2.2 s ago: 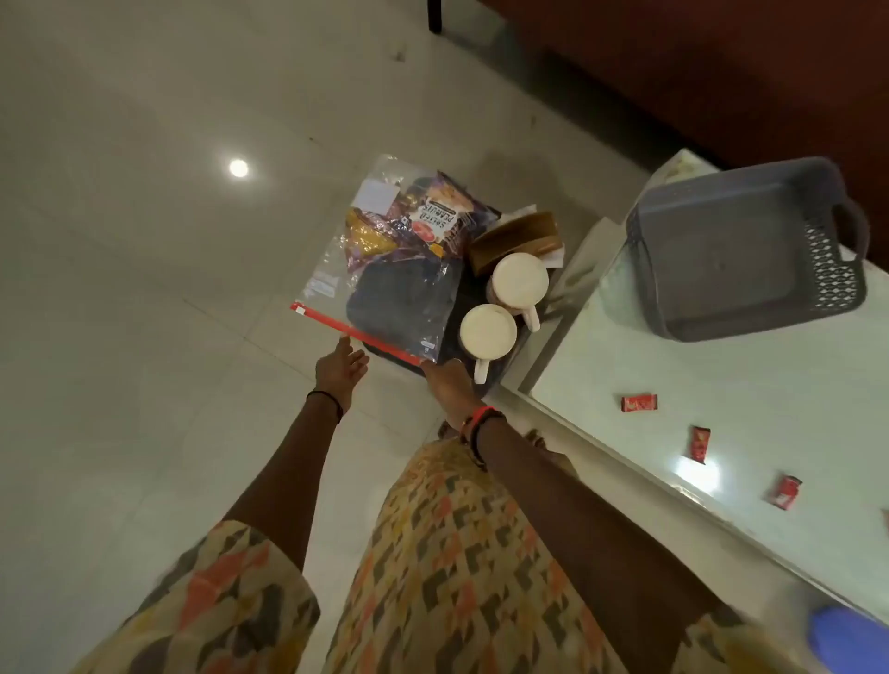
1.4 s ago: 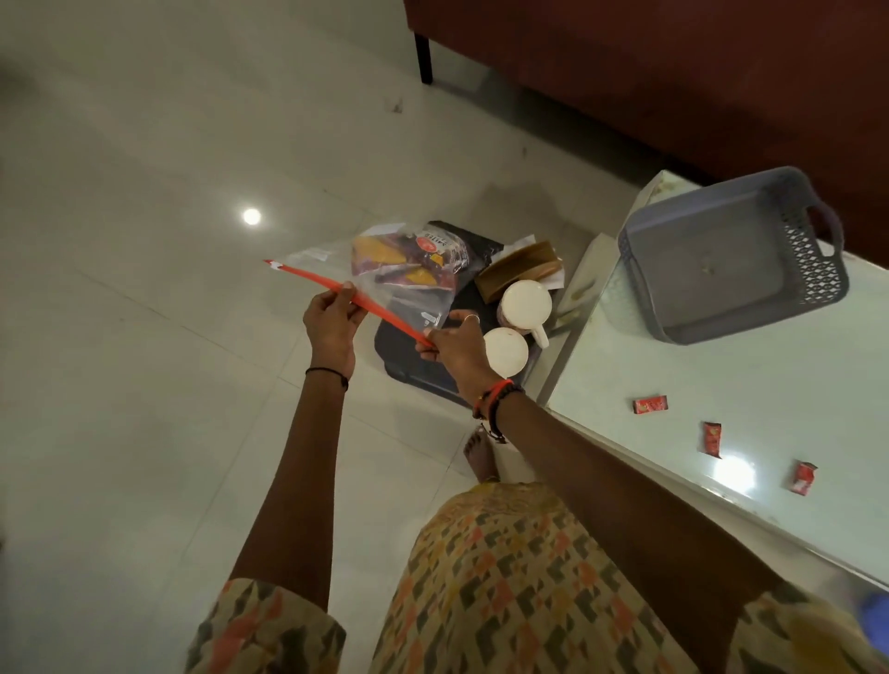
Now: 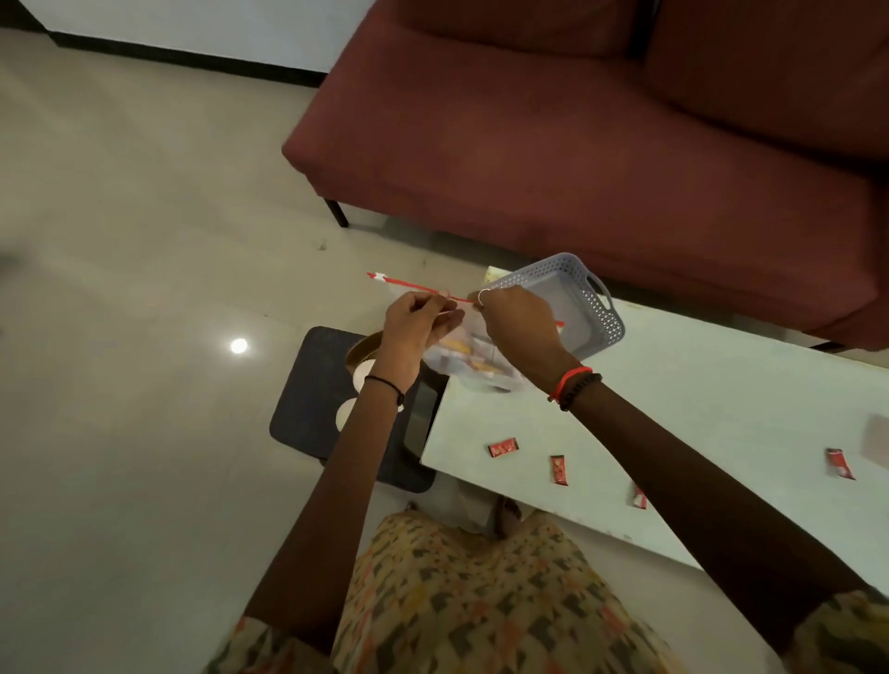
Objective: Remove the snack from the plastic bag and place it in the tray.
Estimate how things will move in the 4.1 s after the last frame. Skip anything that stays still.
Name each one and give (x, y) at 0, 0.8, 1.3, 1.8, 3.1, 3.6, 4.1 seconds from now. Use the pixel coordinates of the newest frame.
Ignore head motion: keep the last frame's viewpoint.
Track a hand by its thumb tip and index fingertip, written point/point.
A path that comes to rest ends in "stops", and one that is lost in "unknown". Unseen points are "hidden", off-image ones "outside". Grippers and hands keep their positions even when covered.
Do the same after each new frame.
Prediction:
clear zip bag with red seal: (465, 341) (552, 378) (519, 408) (509, 401) (534, 389) (568, 404) (592, 409)
left hand: (446, 298)/(448, 303) (497, 353)/(493, 329) (493, 370)/(487, 346) (467, 367)/(467, 350) (493, 349)/(491, 336) (521, 372)/(477, 369) (542, 361)/(537, 372)
right hand: (492, 304)/(479, 296) (602, 354)/(592, 341) (508, 374)/(505, 367) (545, 380)/(543, 368) (578, 373)/(570, 363) (578, 362)/(570, 355) (624, 362)/(620, 359)

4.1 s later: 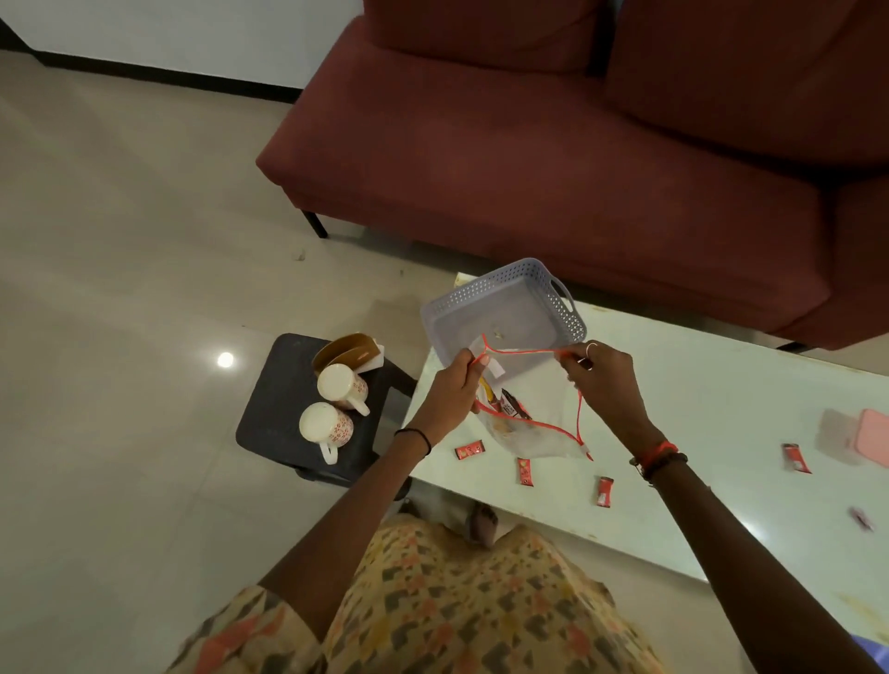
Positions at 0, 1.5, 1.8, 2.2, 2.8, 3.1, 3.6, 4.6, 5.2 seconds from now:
clear zip bag with red seal: (531, 403) (469, 333) (465, 306) (466, 308) (465, 308) (464, 312) (462, 319) (459, 327) (449, 323)
black-edged white snack packet: (514, 404) (489, 330) (590, 272) (564, 315) stops
red-edged snack packet: hidden hidden hidden hidden hidden hidden (458, 297) (456, 318) (530, 232)
left hand: (482, 357)/(478, 369) (444, 276)/(445, 286) (441, 257)/(442, 270) (440, 257)/(440, 272) (438, 264)/(437, 282) (438, 268)/(437, 286) (445, 282)/(447, 297) (437, 284)/(436, 302) (414, 267)/(416, 289)
right hand: (560, 356)/(558, 354) (485, 314)/(491, 301) (578, 255)/(588, 250) (566, 304)/(576, 301) (575, 310)/(579, 304) (564, 302)/(579, 292) (462, 309)/(453, 316) (474, 335)/(471, 339) (552, 260)/(549, 246)

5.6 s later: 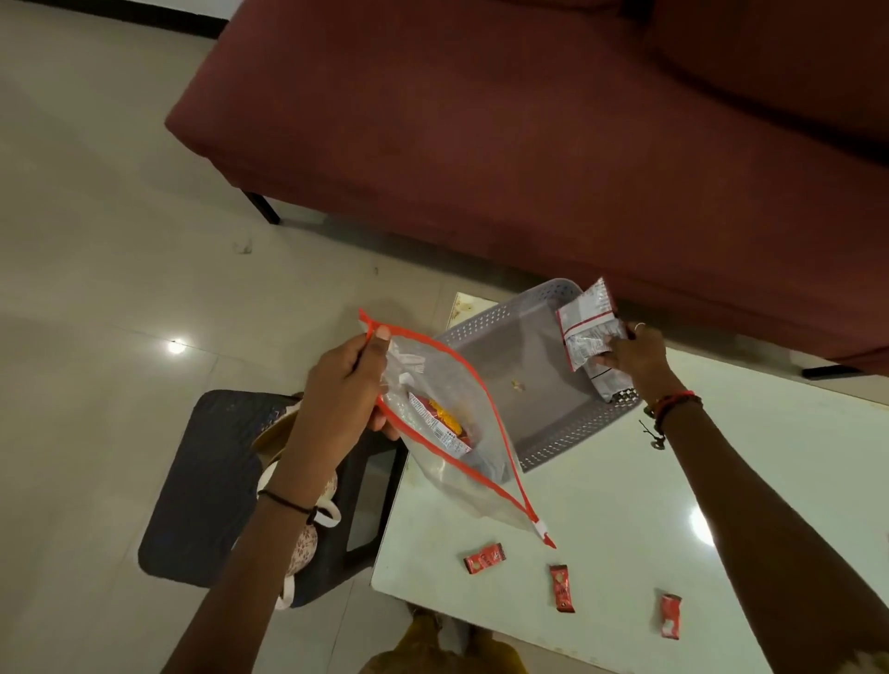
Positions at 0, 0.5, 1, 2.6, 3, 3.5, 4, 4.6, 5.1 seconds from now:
clear zip bag with red seal: (447, 424) (439, 404) (444, 405) (551, 570) (499, 550) (463, 506) (434, 429) (423, 389) (434, 397)
red-edged snack packet: (589, 324) (570, 315) (575, 311) stops
red-edged snack packet: (440, 422) (430, 403) (434, 403) (491, 482) (496, 523) (664, 400) (600, 376) (580, 374) (573, 375)
left hand: (385, 331)/(390, 371) (376, 314)/(379, 358) (384, 318)/(386, 361) (510, 503)/(506, 500) (449, 453)/(447, 480) (392, 418)/(398, 448) (353, 354)/(364, 401) (355, 324)/(362, 365) (364, 333)/(374, 370)
right hand: (600, 343)/(600, 337) (592, 324)/(593, 320) (605, 320)/(613, 314) (500, 489)/(504, 488) (530, 538)/(530, 530) (664, 476)/(670, 402) (587, 403)/(598, 391) (580, 399)/(590, 388) (581, 397)/(586, 389)

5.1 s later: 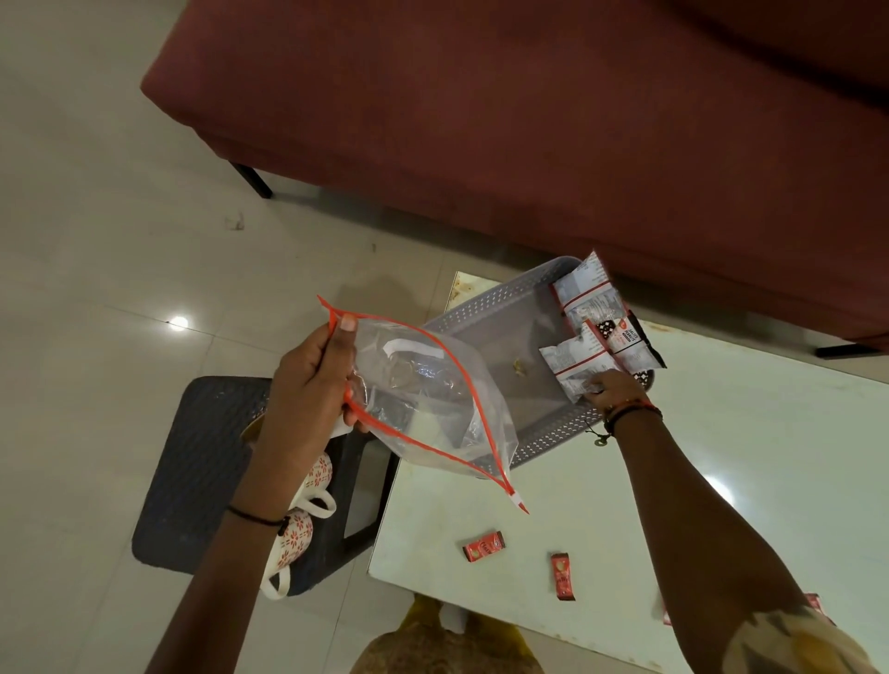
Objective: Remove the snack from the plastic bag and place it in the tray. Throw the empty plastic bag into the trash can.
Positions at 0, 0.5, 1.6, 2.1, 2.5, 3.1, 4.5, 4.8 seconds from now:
clear zip bag with red seal: (428, 397) (432, 417) outside outside outside outside outside outside
left hand: (349, 326)/(360, 368) (361, 349)/(375, 383) (558, 664)/(506, 523) outside outside outside outside outside
right hand: (590, 385)/(595, 376) (580, 441)/(590, 405) outside outside/(701, 642) outside outside outside outside

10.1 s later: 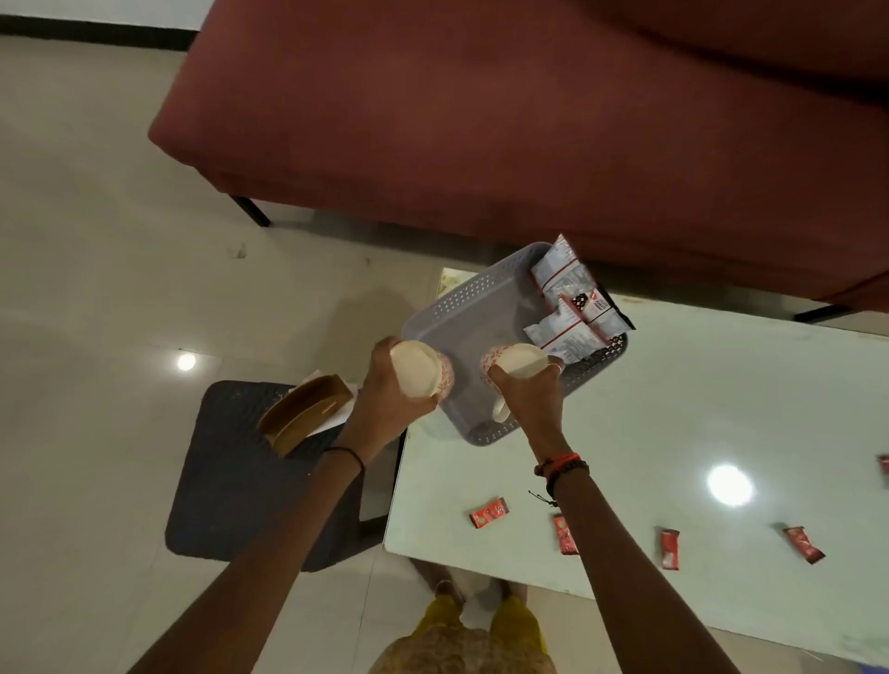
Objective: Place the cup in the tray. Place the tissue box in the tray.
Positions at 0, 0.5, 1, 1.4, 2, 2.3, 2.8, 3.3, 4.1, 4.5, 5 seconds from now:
white floral mug: (421, 371) (484, 312) (488, 311) (486, 311) (507, 300) stops
white floral mug: (514, 364) (538, 371) (534, 361) (535, 356) stops
brown wooden tissue holder: (306, 413) (306, 413) (306, 413) (306, 413) (306, 413) (306, 413) (313, 405) (299, 407) (454, 364) (467, 372) (462, 365)
left hand: (444, 398)/(406, 335) (499, 337)/(472, 285) (505, 326)/(481, 283) (487, 333)/(474, 287) (502, 323)/(493, 275) (433, 305)/(422, 281) (320, 434)/(285, 389) (283, 435)/(269, 402) (424, 349)/(444, 323) (436, 346)/(464, 334) (416, 337)/(431, 313)
right hand: (489, 369)/(540, 360) (519, 369)/(564, 365) (512, 343)/(557, 358) unknown

